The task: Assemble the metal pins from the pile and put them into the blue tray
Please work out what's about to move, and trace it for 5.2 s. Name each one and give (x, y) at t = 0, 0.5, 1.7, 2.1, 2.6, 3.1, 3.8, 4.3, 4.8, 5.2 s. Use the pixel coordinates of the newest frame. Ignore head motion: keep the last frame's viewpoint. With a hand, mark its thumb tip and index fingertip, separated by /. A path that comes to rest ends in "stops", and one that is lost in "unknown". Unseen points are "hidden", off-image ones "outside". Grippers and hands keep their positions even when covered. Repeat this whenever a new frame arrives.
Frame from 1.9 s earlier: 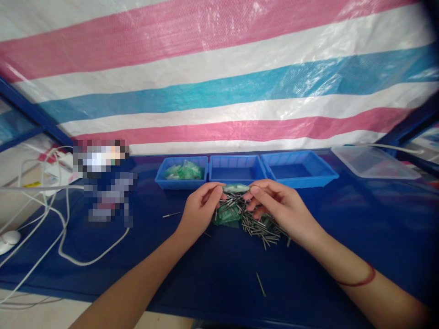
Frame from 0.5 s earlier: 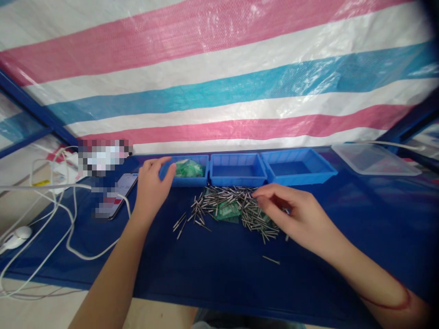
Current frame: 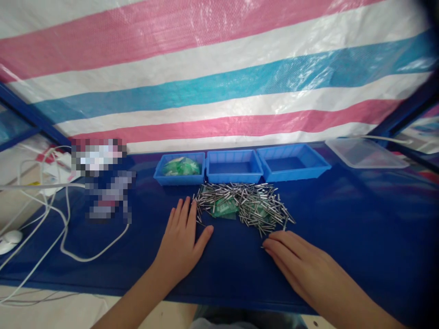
small green plastic parts bag: (225, 207) (225, 207) (235, 191) (232, 189) (232, 185) (234, 189) (229, 182) (174, 162) (186, 163) hidden
left hand: (209, 229)/(197, 201) (226, 235)/(219, 205) (226, 196)/(223, 185) (220, 190)/(222, 200) (218, 189)/(219, 191) (220, 190)/(222, 191) (214, 188)/(215, 183) (167, 161)/(163, 154) (184, 169)/(186, 166) (207, 184)/(212, 181)
right hand: (277, 251)/(263, 247) (251, 205)/(246, 202) (248, 189)/(244, 188) (245, 192)/(244, 197) (248, 189)/(244, 189) (250, 187)/(247, 184) (251, 187)/(249, 181) (252, 186)/(251, 179) (251, 190)/(247, 185) (236, 232)/(234, 225)

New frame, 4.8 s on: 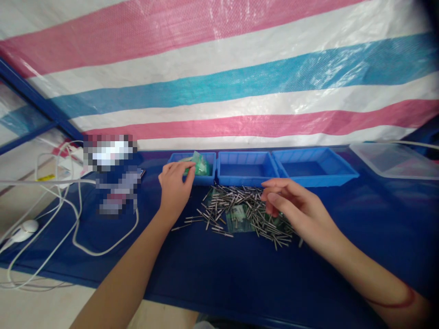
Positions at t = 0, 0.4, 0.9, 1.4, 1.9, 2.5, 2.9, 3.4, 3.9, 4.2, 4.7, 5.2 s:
small green plastic parts bag: (239, 218) (239, 218) (235, 211) (250, 204) (248, 199) (248, 197) (247, 200) (246, 198) (191, 160) (197, 164) hidden hidden
left hand: (194, 169)/(196, 166) (218, 187)/(223, 183) (244, 216)/(245, 206) (244, 210)/(242, 209) (236, 202)/(236, 206) (233, 199)/(235, 202) (235, 201)/(236, 196) (234, 201)/(235, 191) (181, 163)/(178, 156) (187, 169)/(188, 164) (173, 163)/(173, 163) (207, 179)/(207, 173)
right hand: (268, 197)/(262, 190) (248, 239)/(245, 231) (252, 222)/(246, 222) (267, 205)/(262, 204) (263, 205)/(259, 210) (263, 199)/(257, 200) (261, 202)/(257, 198) (260, 204)/(257, 198) (266, 198)/(262, 194) (261, 203)/(256, 201) (259, 208)/(251, 205) (262, 220)/(259, 222)

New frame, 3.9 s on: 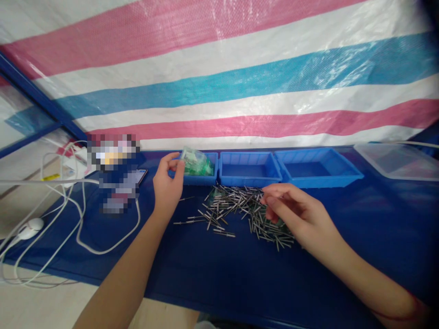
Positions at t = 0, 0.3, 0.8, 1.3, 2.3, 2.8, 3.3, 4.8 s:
small green plastic parts bag: hidden hidden hidden hidden (280, 210) (279, 216) (271, 198) (256, 199)
left hand: (183, 163)/(180, 156) (189, 169)/(190, 164) (175, 163)/(175, 163) (209, 179)/(209, 173) (262, 246)/(266, 230) (261, 244)/(265, 230) (257, 221)/(252, 203) (238, 198)/(236, 199)
right hand: (268, 199)/(264, 194) (264, 203)/(258, 202) (262, 208)/(254, 205) (264, 220)/(261, 222) (274, 213)/(269, 197) (276, 205)/(270, 194) (286, 193)/(286, 185) (273, 196)/(268, 192)

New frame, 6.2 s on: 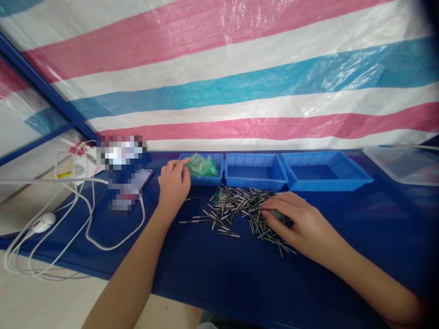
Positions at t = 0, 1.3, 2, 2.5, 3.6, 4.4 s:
small green plastic parts bag: (279, 217) (279, 217) (279, 217) (279, 217) (272, 216) (271, 211)
left hand: (185, 169)/(190, 162) (228, 206)/(233, 205) (266, 254)/(274, 235) (266, 253)/(274, 236) (266, 253)/(272, 235) (273, 236)/(264, 213)
right hand: (266, 214)/(259, 211) (275, 210)/(266, 208) (282, 228)/(271, 214) (284, 223)/(271, 215) (287, 213)/(270, 214) (289, 203)/(278, 199)

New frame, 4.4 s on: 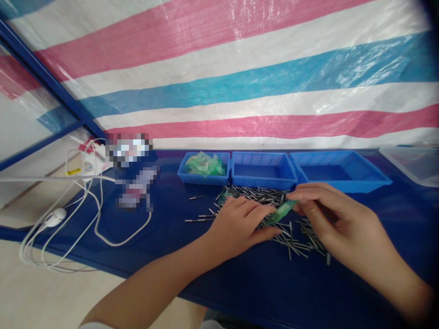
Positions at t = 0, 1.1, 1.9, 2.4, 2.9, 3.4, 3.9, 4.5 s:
small green plastic parts bag: (282, 211) (268, 199) (211, 158) (201, 162) (201, 161) (200, 161) (200, 161) hidden
left hand: (283, 236)/(273, 213) (255, 202)/(255, 205) (198, 165)/(198, 156) (199, 166)/(196, 157) (202, 166)/(196, 161) (199, 165)/(197, 162) (201, 169)/(199, 171) (211, 173)/(207, 158)
right hand: (301, 203)/(289, 199) (286, 206)/(277, 205) (291, 201)/(284, 189) (288, 202)/(281, 191) (280, 206)/(274, 196) (278, 210)/(270, 203) (276, 213)/(269, 213) (275, 217)/(267, 218)

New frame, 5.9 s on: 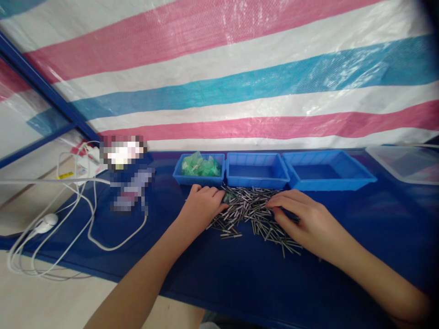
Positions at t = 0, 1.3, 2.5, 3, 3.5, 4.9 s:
small green plastic parts bag: (227, 197) (255, 208) (259, 197) (257, 201) (180, 147) (195, 160)
left hand: (227, 206)/(224, 197) (241, 198)/(245, 201) (244, 198)/(246, 198) (245, 204)/(246, 200) (172, 157)/(169, 150) (219, 175)/(218, 165)
right hand: (275, 209)/(266, 210) (262, 218)/(256, 200) (273, 201)/(263, 200) (269, 207)/(266, 202) (277, 199)/(273, 190) (269, 205)/(265, 196)

